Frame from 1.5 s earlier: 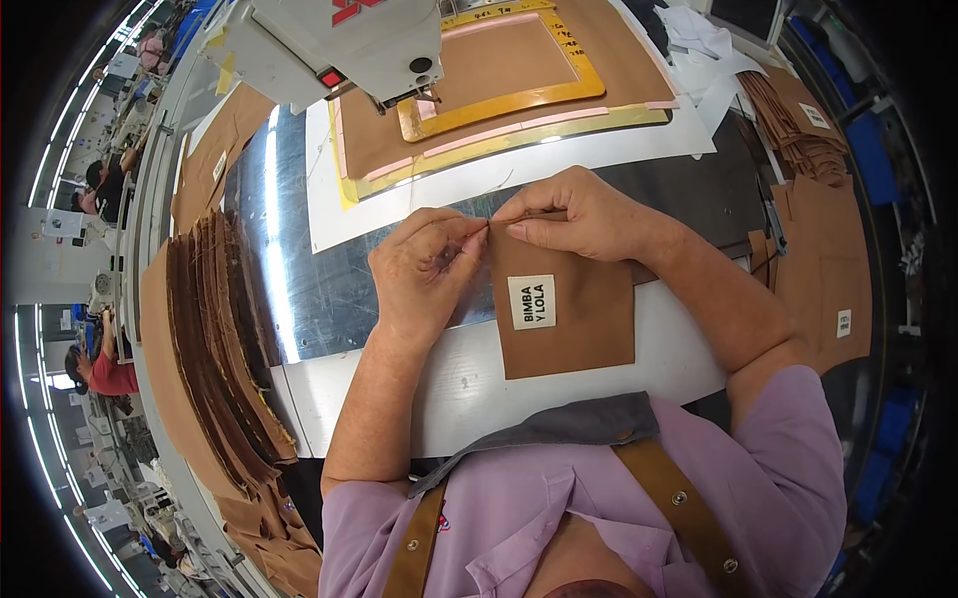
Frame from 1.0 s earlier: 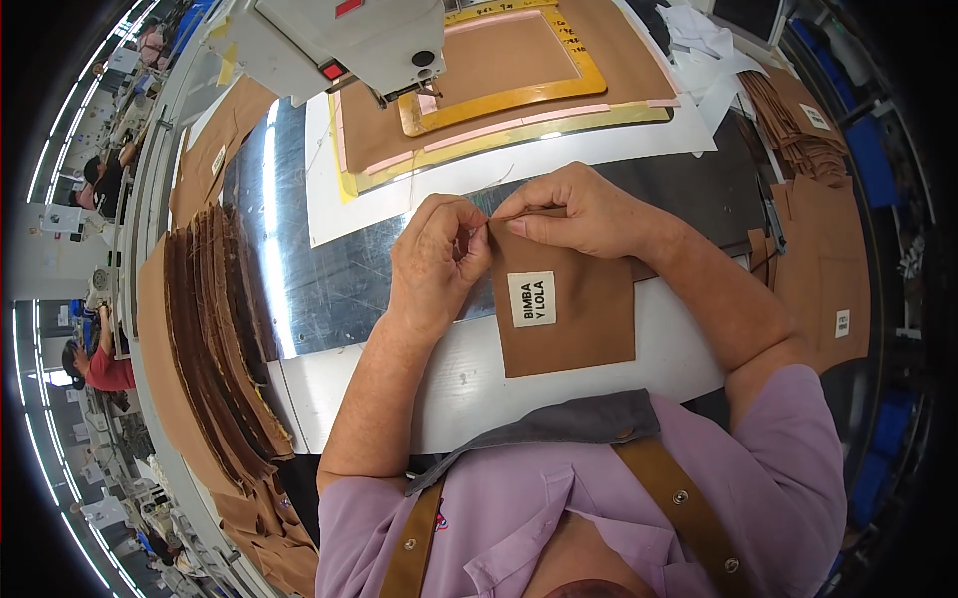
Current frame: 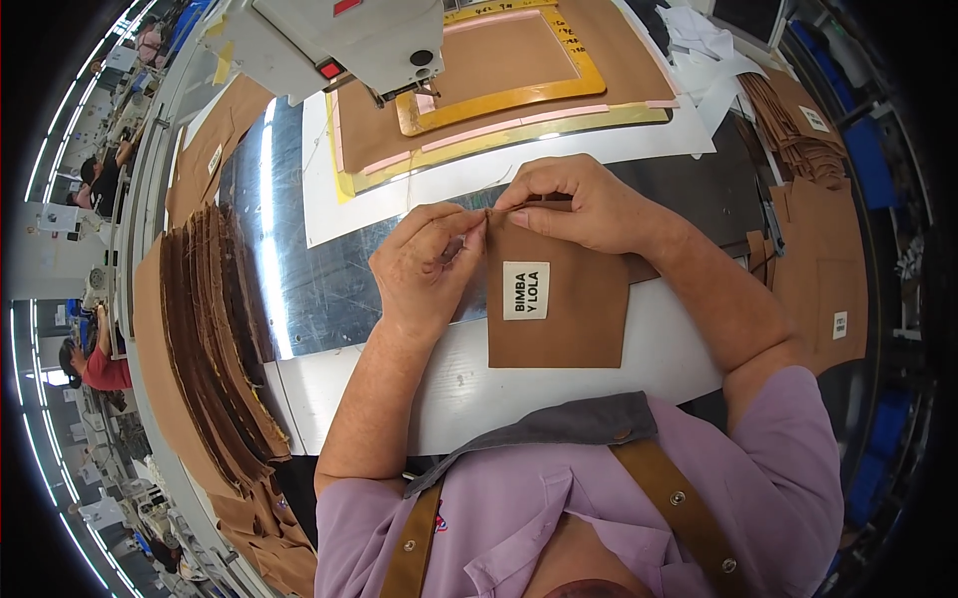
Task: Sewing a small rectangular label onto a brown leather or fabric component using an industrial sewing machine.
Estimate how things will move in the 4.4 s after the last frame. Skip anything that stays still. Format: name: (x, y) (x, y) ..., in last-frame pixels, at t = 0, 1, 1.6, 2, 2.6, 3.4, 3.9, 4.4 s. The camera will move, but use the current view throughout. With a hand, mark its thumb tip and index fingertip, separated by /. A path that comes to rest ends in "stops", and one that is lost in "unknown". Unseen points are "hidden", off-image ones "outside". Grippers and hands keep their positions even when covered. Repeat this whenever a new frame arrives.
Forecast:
brown fabric pocket piece with white label: (558, 287) (554, 304) (548, 312) (557, 290) (559, 293) stops
left hand: (479, 231)/(474, 219) (478, 243)/(478, 236) (478, 238)/(476, 234) (400, 226)/(393, 217) (478, 235)/(481, 219) (427, 225)/(428, 214) (475, 233)/(483, 221) (466, 236)/(465, 220)
right hand: (517, 224)/(500, 213) (510, 243)/(506, 236) (509, 241)/(509, 236) (513, 217)/(513, 219) (508, 229)/(501, 230) (508, 232)/(500, 236) stops

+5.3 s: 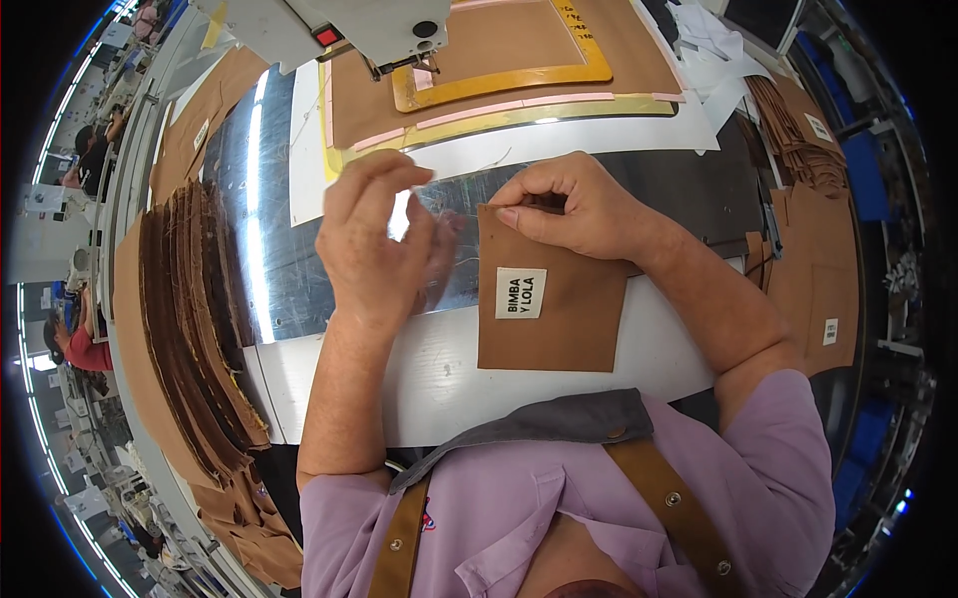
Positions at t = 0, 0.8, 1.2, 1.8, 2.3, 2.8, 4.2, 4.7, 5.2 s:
brown fabric pocket piece with white label: (551, 289) (543, 293) (542, 295) (543, 294) (534, 285) (535, 288) (493, 260) (489, 237) (531, 276)
left hand: (425, 200)/(424, 185) (436, 203)/(431, 201) (472, 227)/(478, 210) (389, 194)/(392, 180) (472, 213)/(465, 220) (463, 205)/(465, 219) (403, 176)/(407, 189) (376, 182)/(372, 200) (468, 187)/(466, 175)
right hand: (511, 220)/(492, 217) (507, 224)/(491, 216) (507, 223)/(494, 217) (507, 222)/(497, 222) (509, 189)/(509, 200) (510, 197)/(505, 191) (506, 178)/(509, 187) (517, 137)/(509, 135) (501, 195)/(507, 171)

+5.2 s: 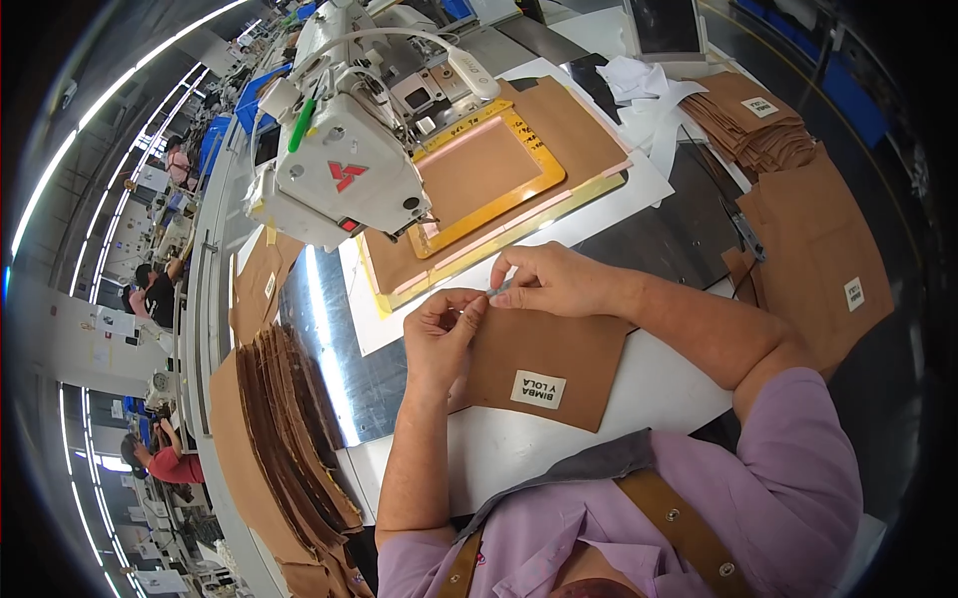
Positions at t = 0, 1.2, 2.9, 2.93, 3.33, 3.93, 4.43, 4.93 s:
brown fabric pocket piece with white label: (545, 359) (494, 184) (474, 179) (474, 178) stops
left hand: (481, 304)/(479, 295) (429, 191)/(419, 175) (416, 171)/(407, 171) (410, 171)/(402, 169) (409, 182)/(404, 166) (426, 254)/(421, 238) (450, 252)/(437, 230) (451, 253)/(439, 229)
right hand: (503, 306)/(506, 284) (492, 139)/(501, 135) (500, 134)/(501, 130) (492, 141)/(494, 136) (428, 206)/(426, 178) (437, 203)/(426, 174) (432, 199)/(432, 171) (430, 194)/(421, 172)

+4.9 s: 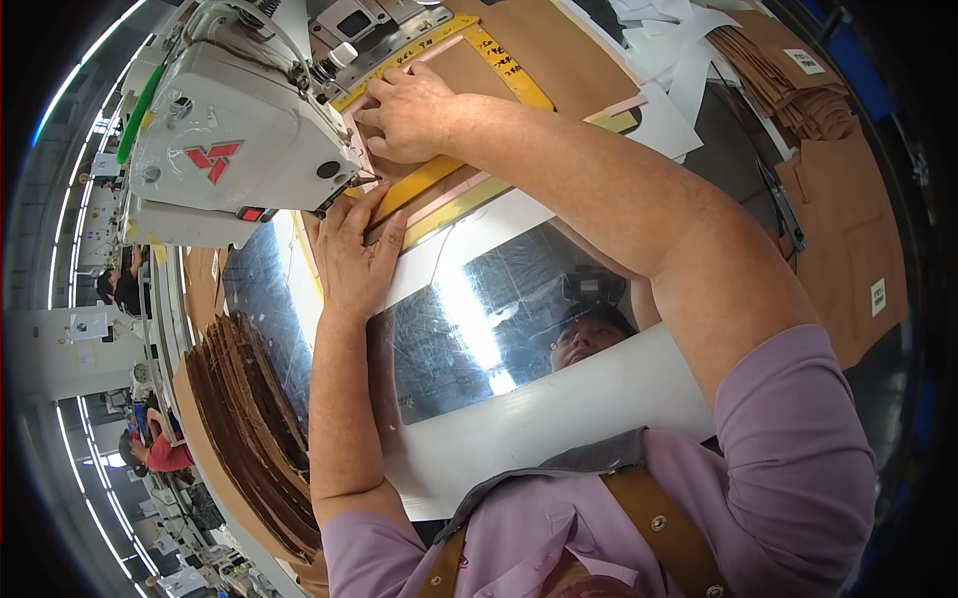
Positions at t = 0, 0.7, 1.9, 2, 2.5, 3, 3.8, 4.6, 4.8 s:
left hand: (400, 217)/(383, 187) (421, 227)/(410, 192) (475, 188)/(415, 181) (469, 188)/(408, 176) (468, 191)/(405, 174) (460, 194)/(395, 184) (469, 195)/(406, 180) stops
right hand: (373, 141)/(362, 114) (381, 152)/(368, 121) (400, 154)/(400, 107) (399, 157)/(398, 109) (399, 161)/(388, 107) stops

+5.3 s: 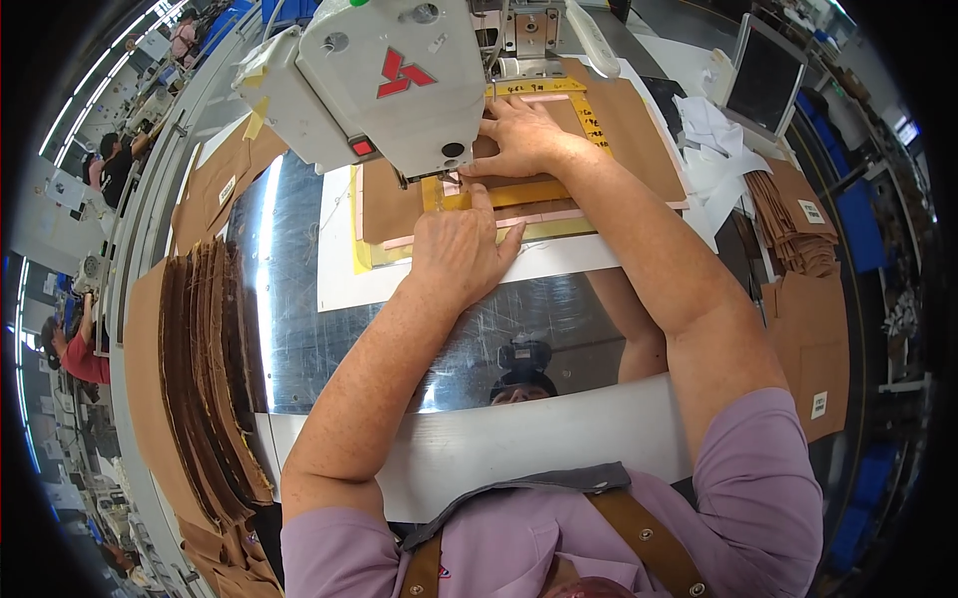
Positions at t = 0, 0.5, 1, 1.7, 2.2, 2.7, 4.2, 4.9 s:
brown fabric pocket piece with white label: (519, 141) (519, 140) (518, 139) (528, 176) (531, 206) (536, 225) (531, 232) (485, 238)
left hand: (519, 225)/(467, 191) (511, 218)/(464, 186) (519, 229)/(471, 189) (505, 290)/(462, 232) (512, 334)/(469, 266) (517, 359)/(477, 288) (499, 259)/(485, 204) (452, 259)/(435, 208)

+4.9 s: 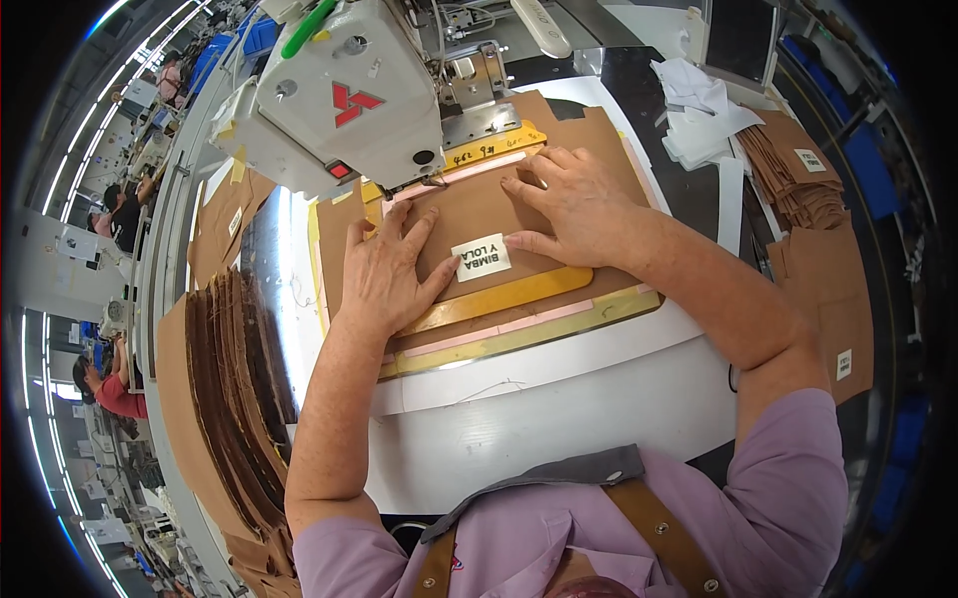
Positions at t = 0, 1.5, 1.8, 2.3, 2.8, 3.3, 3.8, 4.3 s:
brown fabric pocket piece with white label: (477, 233) (402, 255) (402, 255) (398, 261) (397, 263) (396, 254) (391, 230) (390, 204)
left hand: (449, 259)/(426, 212) (401, 250)/(385, 219) (445, 234)/(446, 197) (453, 228)/(445, 188) (460, 240)/(452, 201) (457, 235)/(448, 191) (451, 244)/(453, 210) (445, 252)/(443, 221)
right hand: (511, 238)/(515, 182) (461, 250)/(454, 202) (467, 251)/(462, 216) (482, 287)/(486, 278) (493, 300)/(498, 288) (494, 293)/(487, 279) (478, 276)/(476, 248) (480, 249)/(479, 213)

